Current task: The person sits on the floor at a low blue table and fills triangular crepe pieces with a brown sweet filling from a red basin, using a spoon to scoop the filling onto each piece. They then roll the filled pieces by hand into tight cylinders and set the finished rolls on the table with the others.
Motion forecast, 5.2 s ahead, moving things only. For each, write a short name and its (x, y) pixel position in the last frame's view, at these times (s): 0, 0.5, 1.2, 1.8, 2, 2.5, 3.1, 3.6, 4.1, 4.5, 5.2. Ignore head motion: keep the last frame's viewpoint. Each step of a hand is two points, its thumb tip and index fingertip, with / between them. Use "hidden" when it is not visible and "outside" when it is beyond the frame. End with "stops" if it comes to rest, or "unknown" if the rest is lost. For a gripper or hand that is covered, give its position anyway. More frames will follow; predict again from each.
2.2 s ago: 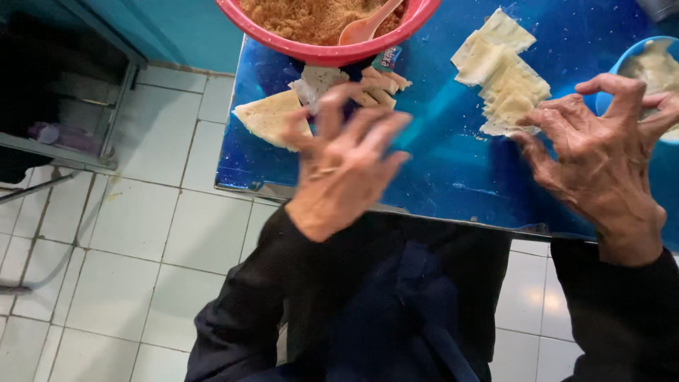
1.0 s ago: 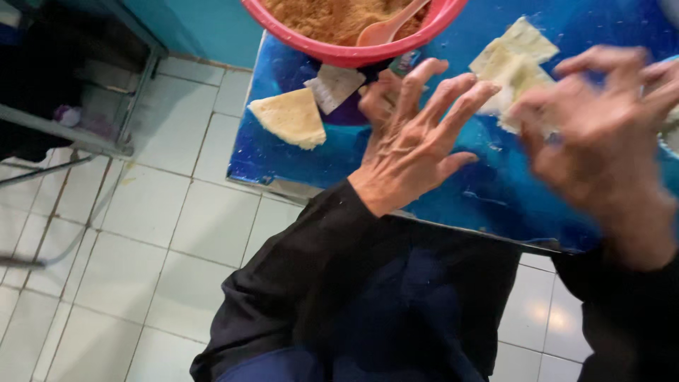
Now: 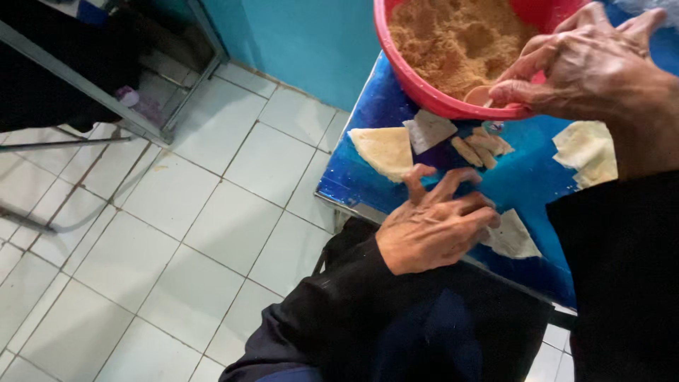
white plastic spoon: (492, 98) (479, 90) (501, 51) (508, 55) (522, 78) (550, 85) (555, 236) (535, 265) (535, 268) (561, 268) (480, 125)
triangular crepe piece: (511, 237) (511, 237) (511, 237) (511, 237) (511, 237) (511, 237) (511, 237) (505, 250) stops
left hand: (470, 238)/(491, 224) (454, 227)/(480, 201) (458, 228)/(482, 204) (456, 226)/(471, 208) (460, 236)/(468, 219) (470, 243)/(474, 226) (476, 265)/(475, 248) (484, 272)/(479, 261) (487, 270)/(482, 259) (485, 275)/(480, 264) (475, 272)/(487, 262)
right hand: (502, 101)/(520, 85) (473, 103)/(494, 76) (510, 37)/(518, 34) (518, 44)/(512, 41) (537, 63)/(531, 64) (565, 74)/(559, 71) (567, 246)/(568, 234) (553, 282)/(561, 282) (561, 294)/(558, 293) (584, 288)/(584, 281) (552, 254)/(551, 236)

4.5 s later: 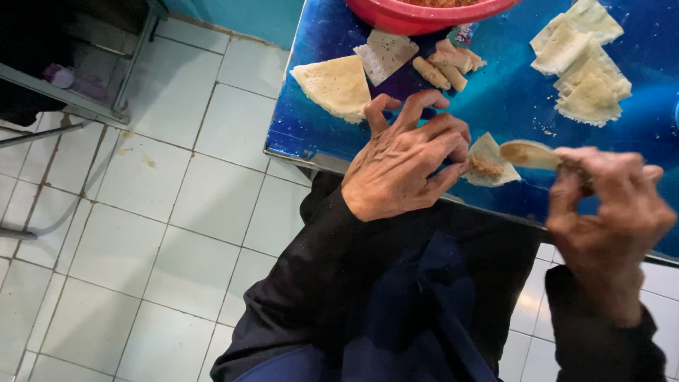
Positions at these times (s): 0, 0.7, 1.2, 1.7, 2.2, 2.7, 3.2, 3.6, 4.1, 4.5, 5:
white plastic spoon: (545, 157) outside stops
left hand: (460, 173)/(454, 162) (449, 172)/(460, 157) (468, 171)/(479, 162) (481, 167)/(485, 163) (477, 164)/(485, 158) (487, 174)/(488, 161) (483, 164)/(496, 151) (478, 161)/(501, 151) (488, 151)/(494, 144) (481, 161)/(494, 145) (490, 153)/(499, 138)
right hand: (570, 169)/(569, 161) (532, 134)/(530, 111) (527, 182)/(538, 174) (509, 181)/(515, 167) (494, 187)/(505, 162) (503, 178)/(506, 161) (499, 179)/(506, 161) (501, 176)/(506, 157) (499, 160)/(505, 145) (500, 160)/(504, 145) (503, 160)/(511, 146)

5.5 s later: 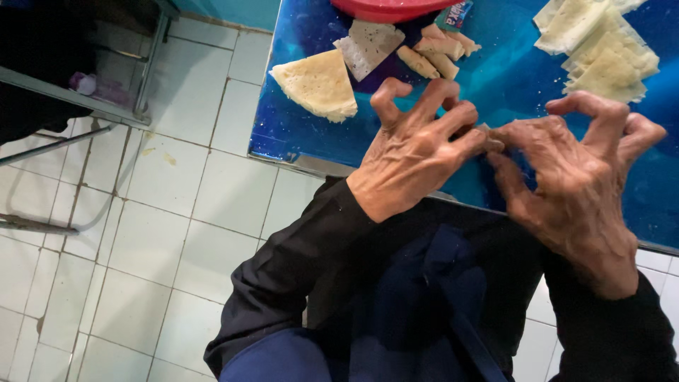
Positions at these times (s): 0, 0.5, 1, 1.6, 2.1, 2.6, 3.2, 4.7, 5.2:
triangular crepe piece: (491, 141) (489, 136) (487, 109) (438, 73) (405, 64) stops
triangular crepe piece: hidden hidden hidden hidden (608, 65) (608, 65) (615, 52) (618, 58) (625, 60)
left hand: (472, 144)/(479, 135) (468, 148)/(477, 119) (391, 107)/(379, 57) (367, 113)/(355, 53) (397, 130)/(382, 84) (561, 119)/(593, 74) (575, 109)/(619, 56) (563, 114)/(591, 65) (562, 113)/(608, 66)
right hand: (497, 157)/(509, 143) (506, 154)/(500, 134) (486, 149)/(508, 103) (446, 100)/(451, 77) (588, 120)/(613, 100) (646, 94)/(670, 81) (675, 78)/outside (632, 79)/(656, 66) (670, 81)/(674, 72)

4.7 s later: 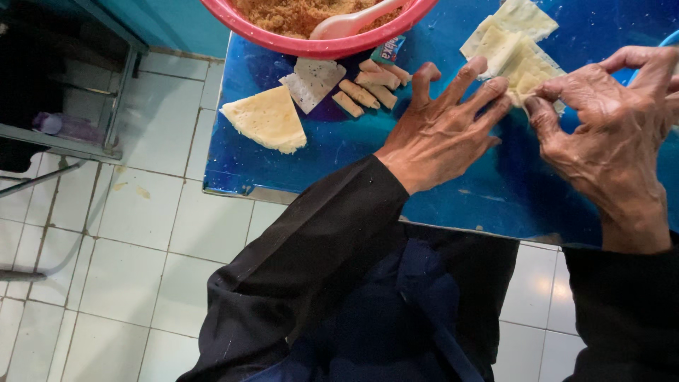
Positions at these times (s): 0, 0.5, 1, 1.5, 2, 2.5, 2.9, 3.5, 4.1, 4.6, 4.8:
white plastic spoon: (355, 22) (355, 22) (355, 22) (355, 22) (355, 22) (355, 22) (355, 22) outside outside outside outside
triangular crepe piece: (534, 85) (542, 86) (547, 87) (570, 84) (615, 66) (442, 165) (420, 174) (411, 157) stops
left hand: (486, 140)/(502, 96) (486, 139)/(515, 97) (493, 145)/(516, 100) (493, 148)/(507, 104) (485, 152)/(526, 96) (389, 192)/(405, 185) (351, 204)/(357, 194) (318, 163)/(321, 154) (318, 158)/(319, 145) (324, 158)/(322, 141) (321, 165)/(325, 145)
right hand: (536, 108)/(554, 96) (569, 108)/(572, 99) (578, 109)/(577, 105) (593, 86)/(593, 82) (598, 89)/(606, 86) (442, 194)/(450, 180) (443, 177)/(449, 167) outside outside outside outside

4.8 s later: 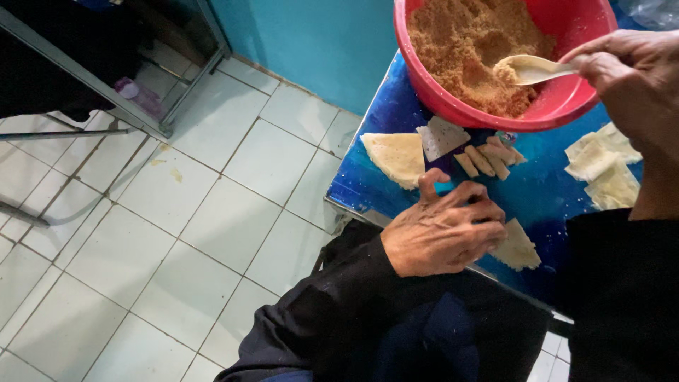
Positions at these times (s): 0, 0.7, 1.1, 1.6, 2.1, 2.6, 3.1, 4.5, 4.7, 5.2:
white plastic spoon: (546, 69) (577, 283) (578, 292) (574, 293) (580, 288) (572, 288) (576, 293) (568, 153) (535, 141) (521, 149)
triangular crepe piece: (515, 246) (515, 246) (515, 246) (517, 274) (519, 275) (518, 275) (520, 277) (540, 296) stops
left hand: (481, 251)/(498, 238) (499, 300)/(502, 274) (503, 300)/(506, 277) (502, 293)/(504, 277) (499, 290)/(505, 273) (492, 285)/(502, 268) (493, 286)/(501, 268) (505, 305)/(508, 282) (509, 302)/(513, 285) (516, 292)/(527, 287)
right hand: (589, 57)/(570, 58) (603, 285)/(599, 281) (601, 299)/(602, 296) (603, 305)/(604, 304) (617, 307)/(609, 298) (607, 307)/(600, 299) (613, 319)/(605, 309) (608, 192)/(604, 184) (594, 183)/(592, 177) (568, 307)/(584, 302)

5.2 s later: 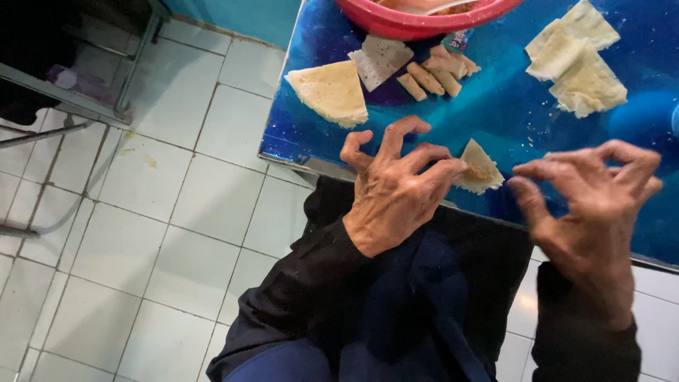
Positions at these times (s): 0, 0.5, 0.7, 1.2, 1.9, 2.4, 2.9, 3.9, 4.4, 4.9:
triangular crepe piece: (477, 170) (487, 172) (482, 171) (477, 165) (480, 159) (482, 161) (480, 158) (487, 156) (479, 141) (476, 125)
left hand: (451, 176)/(459, 167) (461, 176)/(475, 156) (459, 175)/(471, 157) (457, 178)/(460, 173) (469, 172)/(471, 164) (466, 154)/(473, 151) (468, 163)/(473, 156) (468, 152)/(475, 150) (453, 143)/(468, 131) (431, 128)/(447, 105)
right hand: (511, 183)/(527, 175) (503, 186)/(518, 184) (502, 191)/(505, 179) (483, 189)/(490, 172) (493, 181)/(501, 170) (493, 172)/(496, 155) (484, 175)/(494, 161) (493, 166)/(500, 147) (494, 162)/(495, 150) (488, 154)/(495, 121)

